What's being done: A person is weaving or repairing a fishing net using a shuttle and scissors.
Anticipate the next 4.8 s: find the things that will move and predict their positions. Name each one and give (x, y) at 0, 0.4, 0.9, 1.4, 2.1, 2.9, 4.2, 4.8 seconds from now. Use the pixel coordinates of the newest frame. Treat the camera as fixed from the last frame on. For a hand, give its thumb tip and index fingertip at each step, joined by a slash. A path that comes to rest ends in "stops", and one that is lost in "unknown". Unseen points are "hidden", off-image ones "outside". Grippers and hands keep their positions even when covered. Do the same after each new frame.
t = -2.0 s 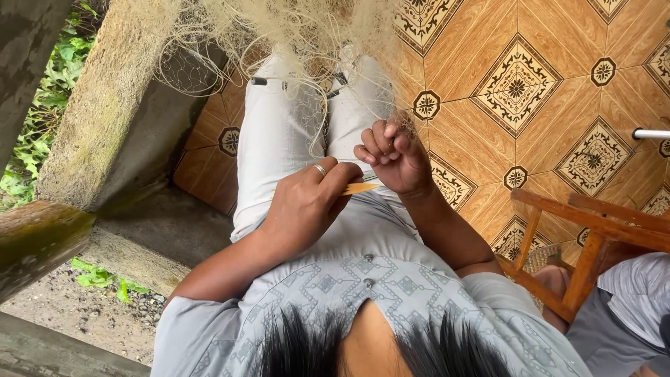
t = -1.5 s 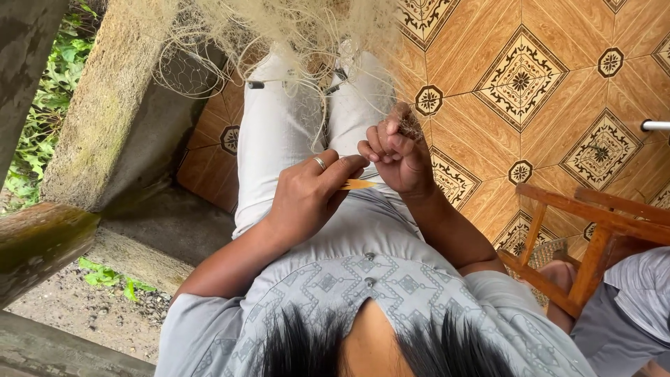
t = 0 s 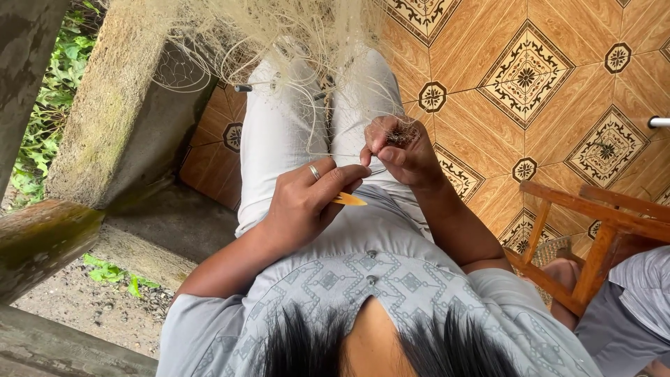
yellow netting shuttle: (345, 199) (310, 193) (307, 115) (282, 132) (295, 134) (290, 141) (301, 129) (298, 131)
left hand: (356, 180)/(365, 174) (339, 180)/(337, 158) (340, 149)/(344, 109) (305, 138)/(316, 147) (310, 142)/(324, 139) (337, 163)/(319, 115) (358, 131)/(360, 129) (336, 127)/(343, 128)
right hand: (381, 154)/(377, 149) (389, 144)/(387, 142) (369, 145)/(367, 142) (365, 131)/(366, 128) (356, 146)/(355, 142) (383, 128)/(382, 125) (364, 137)/(363, 133) (368, 133)/(367, 130)

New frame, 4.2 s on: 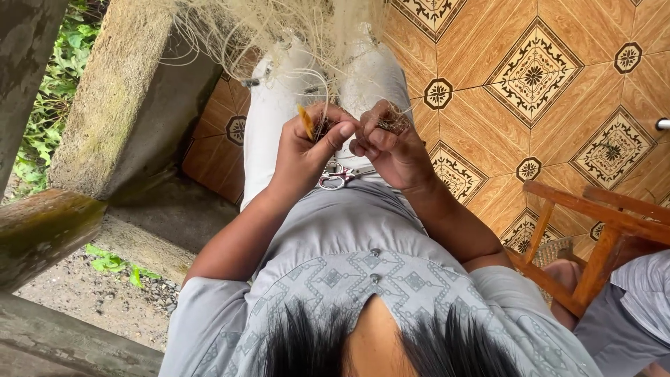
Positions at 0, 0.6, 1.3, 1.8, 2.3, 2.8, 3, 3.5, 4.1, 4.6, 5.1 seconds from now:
yellow netting shuttle: (308, 125) (304, 126) (319, 124) (303, 128) (294, 127) (300, 137) (304, 151) (282, 173) (296, 163) (294, 126) (311, 132)
left hand: (366, 127)/(368, 126) (343, 123)/(350, 124) (373, 143)/(368, 111) (343, 122)/(345, 121) (334, 124)/(335, 124) (343, 157)/(324, 117) (344, 166)/(324, 129) (330, 167)/(291, 126) (350, 166)/(317, 156) (336, 141)/(309, 94) (359, 139)/(341, 138)
right hand: (371, 133)/(370, 129) (375, 129)/(374, 126) (379, 132)/(379, 129) (382, 116)/(382, 114) (376, 123)/(376, 119) (384, 116)/(385, 114) (379, 117)/(381, 115) (379, 121)/(381, 120) (373, 128)/(375, 125) (356, 136)/(357, 136) (365, 134)/(365, 134)

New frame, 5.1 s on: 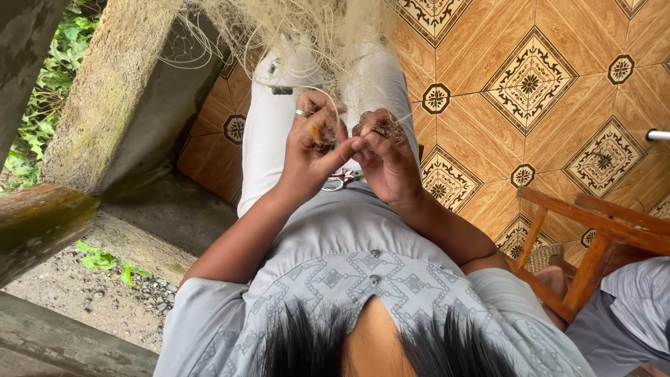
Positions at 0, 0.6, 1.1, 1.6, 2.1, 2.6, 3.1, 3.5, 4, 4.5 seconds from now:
yellow netting shuttle: (316, 134) (308, 126) (304, 125) (304, 125) (310, 128) (316, 131) (299, 153) (268, 163) (289, 170) (320, 178)
left hand: (364, 142)/(345, 141) (357, 129)/(358, 128) (340, 122)/(343, 122) (341, 123)/(344, 123) (346, 127)/(347, 128) (356, 135)/(359, 134) (340, 158)/(315, 102) (307, 160)/(280, 117) (309, 155)/(310, 155) (333, 175)/(317, 152)
right hand: (368, 137)/(368, 137) (368, 134)/(366, 131) (363, 137)/(362, 135) (365, 137)/(360, 137) (372, 132)/(367, 133) (383, 131)/(380, 130) (388, 125)/(386, 124) (393, 126)/(391, 125) (391, 128)/(391, 127) (388, 130)/(387, 131)

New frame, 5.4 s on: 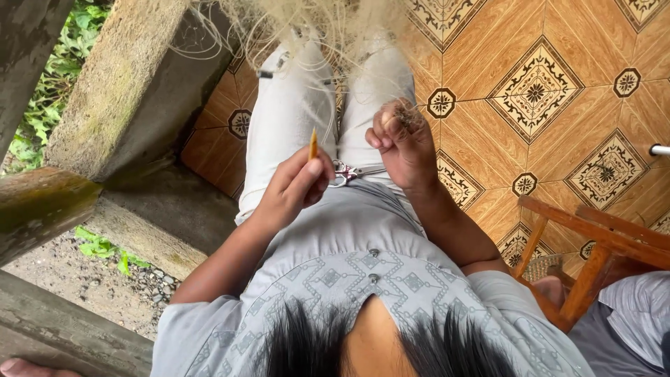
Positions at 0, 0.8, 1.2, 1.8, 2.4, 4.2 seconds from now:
yellow netting shuttle: (313, 151) (323, 163) (334, 159) (356, 175) (344, 133) (411, 173)
pale nylon fishing net: (312, 34) (317, 24) (322, 23) (319, 15) (316, 13) (305, 13)
left hand: (315, 162)/(333, 176) (349, 174)/(340, 153) (353, 168)/(352, 154) (355, 177)/(371, 158) (334, 138)/(355, 124) (441, 191)/(430, 197)

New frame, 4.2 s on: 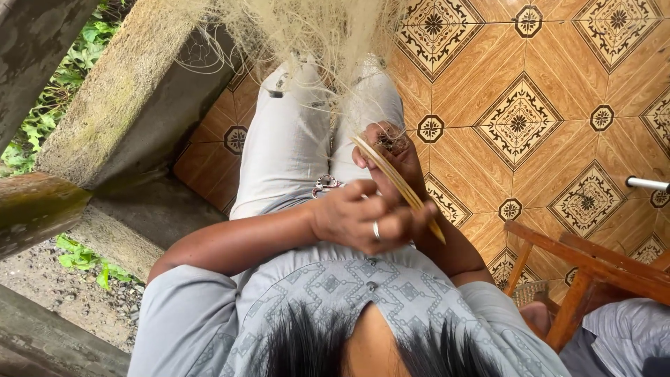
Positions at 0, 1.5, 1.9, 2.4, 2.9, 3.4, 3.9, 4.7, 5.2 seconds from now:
yellow netting shuttle: (398, 185) (278, 147) (282, 145) (309, 164) (362, 236) (322, 169) (319, 178) (316, 181) (302, 168)
pale nylon fishing net: (306, 40) (307, 54) (307, 54) (310, 52) (310, 44) (311, 44) (309, 44) (314, 47) (314, 50)
left hand: (425, 203)/(415, 208) (347, 154)/(345, 161) (341, 155)/(339, 171) (374, 183)/(387, 178) (362, 267)/(385, 262) (345, 171)/(340, 148) (344, 172)/(349, 174) (345, 168)/(355, 166) (334, 159)/(344, 160)
right hand: (377, 148)/(376, 149) (366, 145)/(368, 148) (363, 142)/(364, 148) (364, 141)/(365, 145) (371, 129)/(370, 129) (371, 132)/(371, 131) (369, 135)/(369, 134) (364, 148)/(365, 147) (359, 152)/(362, 154)

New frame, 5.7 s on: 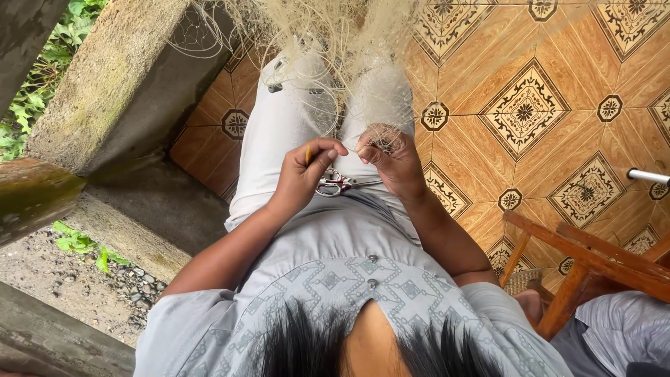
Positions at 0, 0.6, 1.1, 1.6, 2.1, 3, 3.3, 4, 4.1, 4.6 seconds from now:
yellow netting shuttle: (308, 157) (310, 155) (326, 161) (333, 150) (318, 195) (328, 168) (321, 169) (317, 164) (318, 165) (343, 166)
pale nylon fishing net: (319, 40) (323, 39) (322, 36) (323, 35) (315, 32) stops
left hand: (335, 152)/(344, 153) (340, 153)/(347, 156) (355, 161)/(362, 163) (362, 145)/(368, 147) (342, 182)/(355, 158) (351, 161)/(366, 160) (356, 152)/(376, 151) (357, 154)/(370, 149) (358, 154)/(370, 151) (388, 161)/(392, 165)
right hand: (360, 147)/(363, 152) (361, 146)/(363, 141) (365, 149)/(365, 141) (364, 146)/(365, 141) (394, 147)/(393, 145) (392, 152)/(390, 149) (388, 151)/(387, 146) (381, 152)/(380, 149) (381, 152)/(380, 149) (376, 156)/(380, 154)

